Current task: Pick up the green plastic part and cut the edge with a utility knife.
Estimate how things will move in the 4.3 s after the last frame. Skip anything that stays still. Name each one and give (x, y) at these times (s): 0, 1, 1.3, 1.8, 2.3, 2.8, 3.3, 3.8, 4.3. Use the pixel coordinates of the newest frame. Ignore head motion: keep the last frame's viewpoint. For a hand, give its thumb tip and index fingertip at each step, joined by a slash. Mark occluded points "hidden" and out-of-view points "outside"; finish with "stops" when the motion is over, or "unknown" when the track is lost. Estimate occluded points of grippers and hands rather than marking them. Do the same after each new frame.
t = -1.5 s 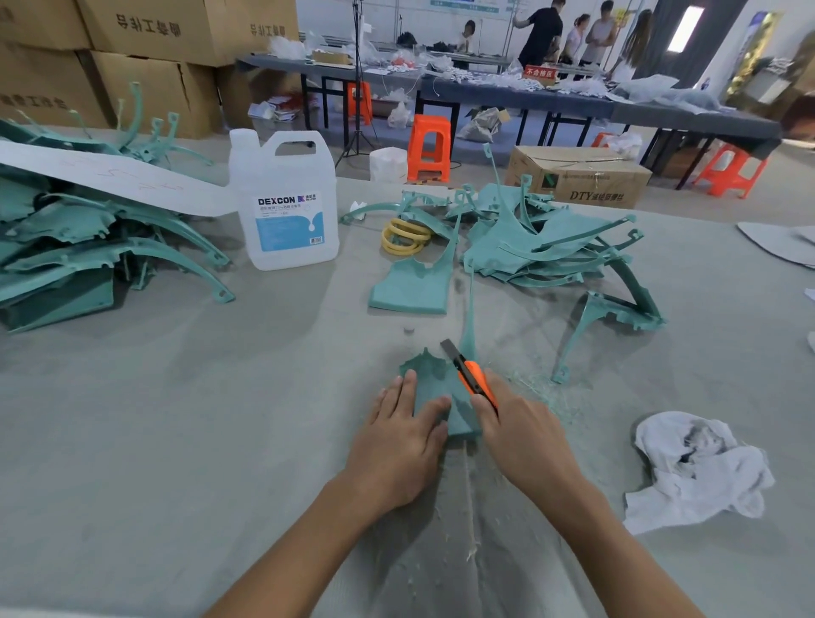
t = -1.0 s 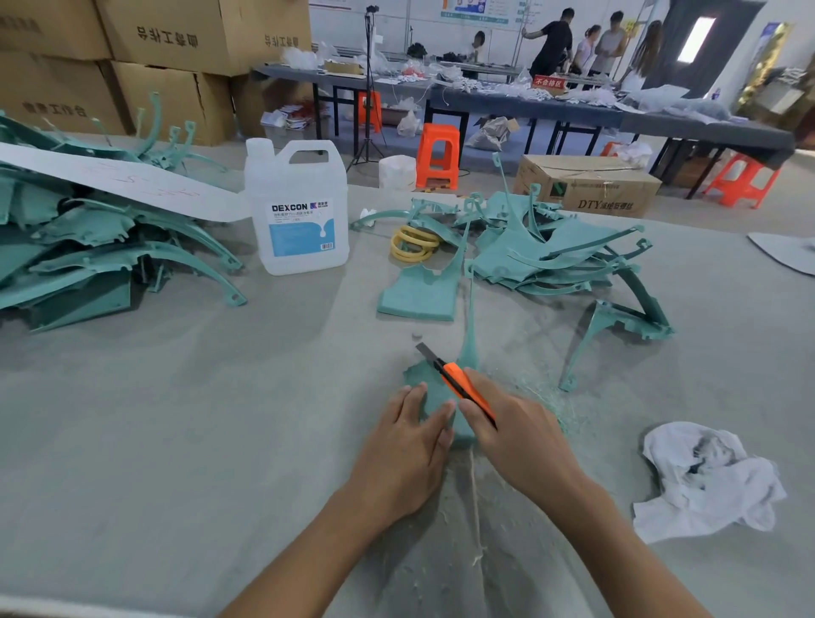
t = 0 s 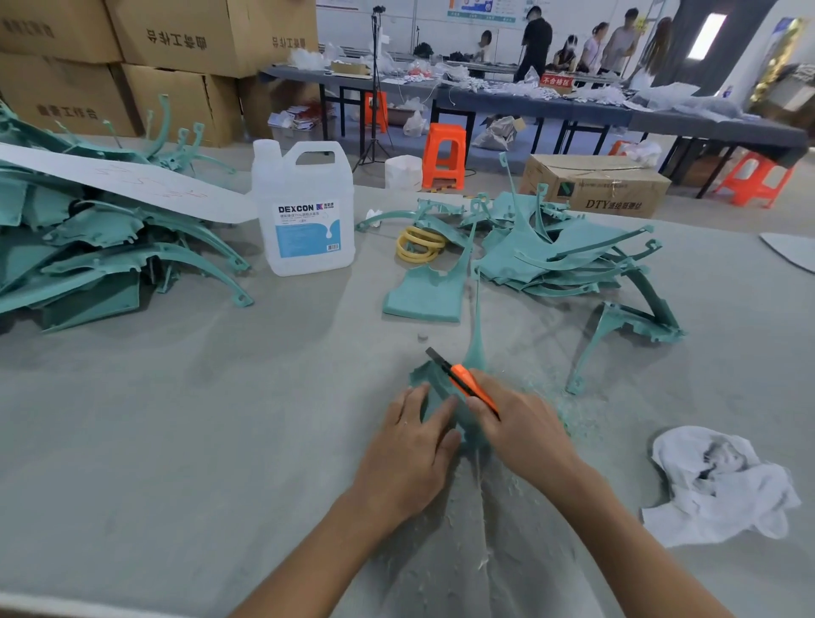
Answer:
green plastic part with long thin arm: (446, 398) (421, 354) (421, 361) (426, 365) (428, 367) (429, 373) (428, 378) (430, 361) (430, 362)
orange and black utility knife: (467, 384) (503, 366) (485, 367) (492, 348) (496, 349) (505, 358) (500, 358) (485, 405) (487, 407)
left hand: (457, 429)/(448, 389) (400, 375)/(407, 364) (403, 386)/(413, 375) (407, 388)/(419, 377) (408, 392)/(423, 383) (411, 399)/(423, 381) (410, 401)/(415, 366) (403, 387)/(411, 357) (401, 388)/(411, 354)
right hand: (471, 395)/(461, 363) (502, 386)/(491, 357) (491, 382)/(472, 354) (500, 353)/(481, 343) (505, 355)/(487, 348) (522, 367)/(493, 348) (513, 372)/(487, 352) (503, 419)/(469, 381) (506, 426)/(474, 380)

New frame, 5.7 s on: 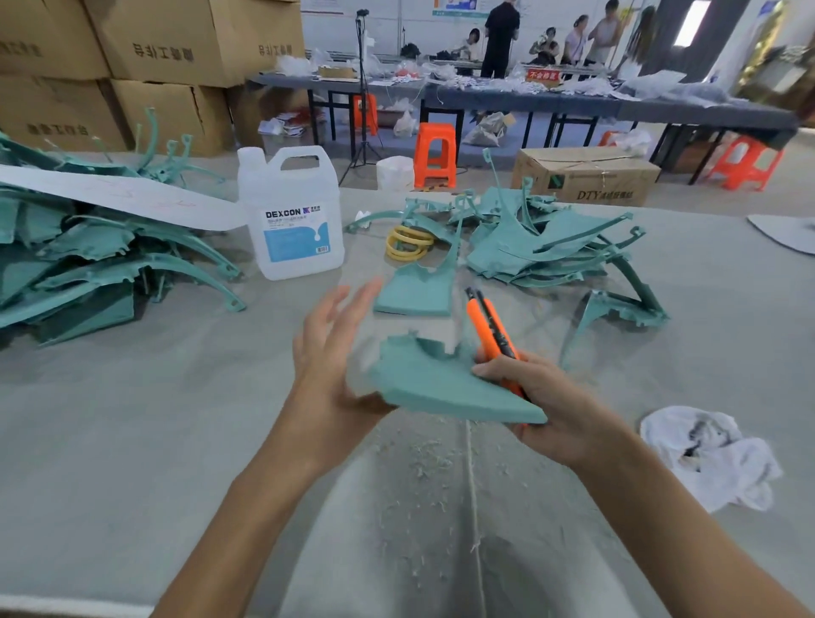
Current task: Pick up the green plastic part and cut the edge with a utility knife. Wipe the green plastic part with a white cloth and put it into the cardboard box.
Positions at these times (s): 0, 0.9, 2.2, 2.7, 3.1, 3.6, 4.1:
green plastic part with long thin arm: (443, 382) (383, 357) (385, 369) (384, 373) (387, 356) (405, 331) (454, 391)
orange and black utility knife: (494, 338) (438, 407) (408, 405) (462, 342) (524, 428) (524, 428) hidden
white cloth: (711, 456) (711, 456) (711, 456) (711, 456) (711, 456) (649, 378) (488, 295)
left hand: (421, 393)/(396, 302) (381, 327)/(378, 341) (408, 311)/(385, 353) (405, 306)/(384, 361) (394, 359)/(386, 336) (386, 335)/(399, 327) (450, 388)/(469, 353)
right hand: (475, 374)/(476, 361) (434, 397)/(421, 399) (412, 402)/(394, 400) (463, 337)/(455, 311) (601, 425)/(619, 396) (680, 336)/(665, 378) (490, 287)/(487, 304)

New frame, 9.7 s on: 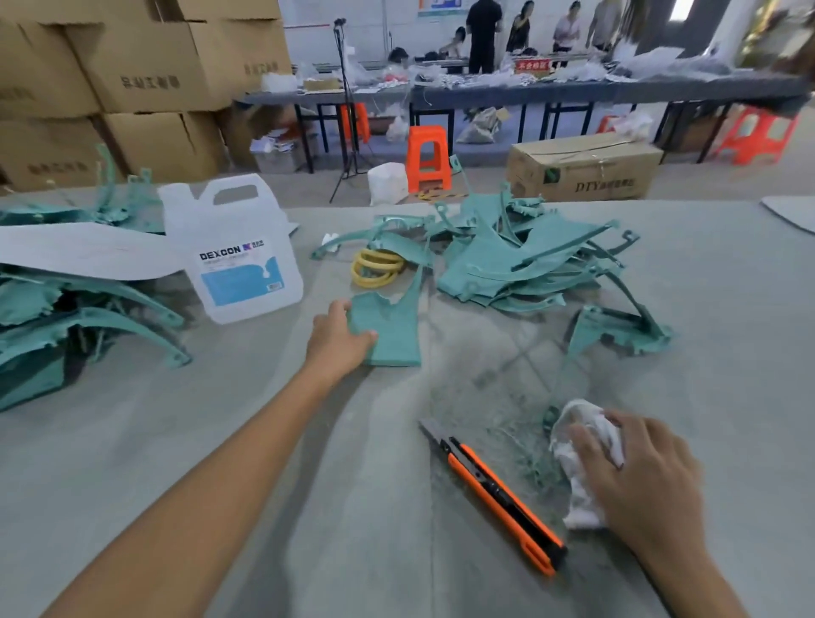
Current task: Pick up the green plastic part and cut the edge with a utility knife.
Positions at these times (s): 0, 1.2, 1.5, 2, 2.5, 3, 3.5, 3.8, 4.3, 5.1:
orange and black utility knife: (500, 499) (478, 439) (377, 510) (338, 513) (410, 389) (375, 355) (358, 392) (352, 407) (366, 379) (433, 340)
white cloth: (586, 459) (606, 513) stops
green plastic part with long thin arm: (388, 327) (274, 485) (301, 487) (311, 474) (338, 449) (304, 482) (298, 472) (295, 476) (291, 471) (302, 448)
left hand: (376, 334)/(349, 309) (252, 524)/(266, 539) (284, 532)/(306, 524) (292, 510)/(296, 540) (322, 487)/(336, 495) (280, 504)/(303, 479) (267, 490)/(290, 465) (262, 496)/(289, 465) (260, 494)/(286, 462) (265, 486)/(286, 467)
right hand: (583, 435)/(610, 432) (473, 492)/(472, 452) (363, 603)/(362, 531) (326, 594)/(319, 514) (416, 411)/(401, 388) (374, 364)/(374, 367) (356, 412)/(348, 385) (356, 422)/(348, 395) (369, 387)/(358, 378) (428, 350)/(438, 367)

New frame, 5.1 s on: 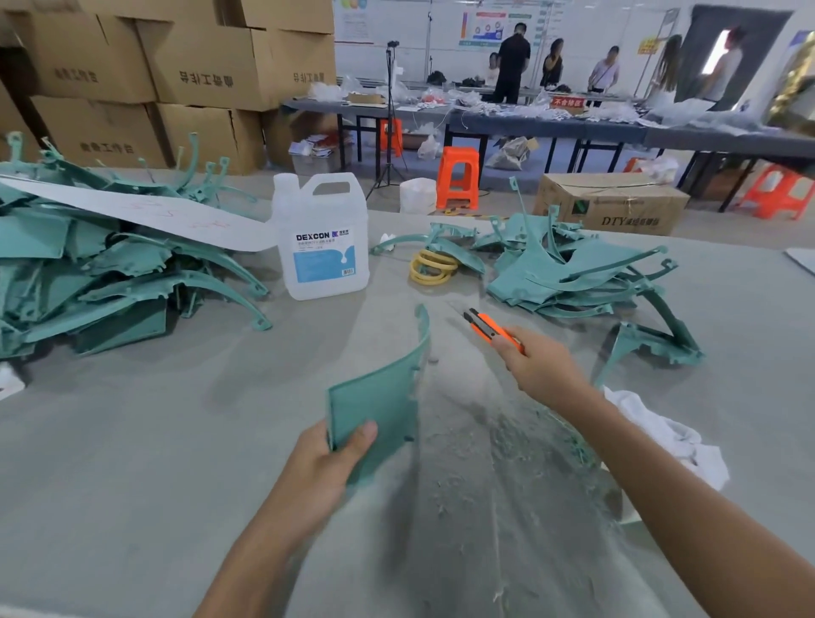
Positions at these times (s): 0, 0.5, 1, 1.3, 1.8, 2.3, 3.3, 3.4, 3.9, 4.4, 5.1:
orange and black utility knife: (492, 331) (482, 453) (462, 414) (450, 339) (489, 322) (508, 358) (576, 373) (567, 370) (567, 373) (558, 371) (513, 352)
green plastic part with long thin arm: (377, 408) (404, 427) (392, 419) (388, 409) (407, 489) (342, 512) (336, 495) (334, 495) (333, 494) (332, 495) (342, 490)
left hand: (374, 420)/(384, 411) (380, 456)/(406, 410) (379, 442)/(395, 417) (374, 441)/(384, 412) (399, 580)/(406, 482) (471, 415)/(466, 413) (467, 412)/(463, 406) (465, 411)/(460, 406) (467, 412)/(461, 407) (465, 413)/(462, 412) (474, 412)/(464, 415)
right hand: (496, 336)/(500, 352) (505, 476)/(484, 455) (477, 425)/(462, 415) (463, 344)/(457, 341) (464, 339)/(476, 340) (481, 375)/(495, 369) (581, 374)/(558, 353) (577, 377)/(554, 351) (577, 378)/(551, 351) (569, 376)/(540, 345) (497, 382)/(508, 375)

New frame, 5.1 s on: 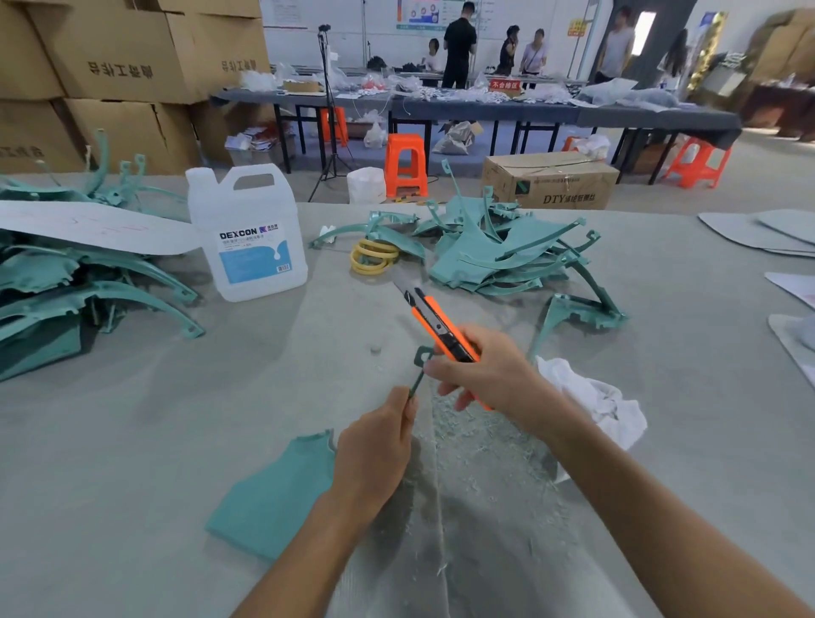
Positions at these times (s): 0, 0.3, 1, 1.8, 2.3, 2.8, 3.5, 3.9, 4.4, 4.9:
orange and black utility knife: (443, 334) (466, 303) (502, 328) (460, 376) (426, 405) (399, 437) (416, 441) (400, 436) (392, 430) (374, 421)
green plastic part with long thin arm: (280, 493) (286, 482) (316, 419) (328, 453) (336, 457) (340, 456) (336, 459) (356, 457) (359, 453) (354, 463)
left hand: (412, 398)/(405, 402) (407, 391)/(401, 378) (296, 420)/(295, 406) (306, 447)/(301, 411) (319, 453)/(304, 418) (323, 457)/(305, 421) (324, 466)/(293, 430) (383, 489)/(351, 451) (386, 486)/(364, 452) (362, 479)/(335, 443)
right hand: (428, 365)/(440, 357) (440, 338)/(452, 329) (483, 354)/(500, 366) (461, 386)/(466, 369) (429, 420)/(423, 403) (403, 452)/(405, 452) (426, 451)/(424, 444) (405, 449)/(394, 404) (401, 442)/(378, 423) (383, 436)/(368, 389)

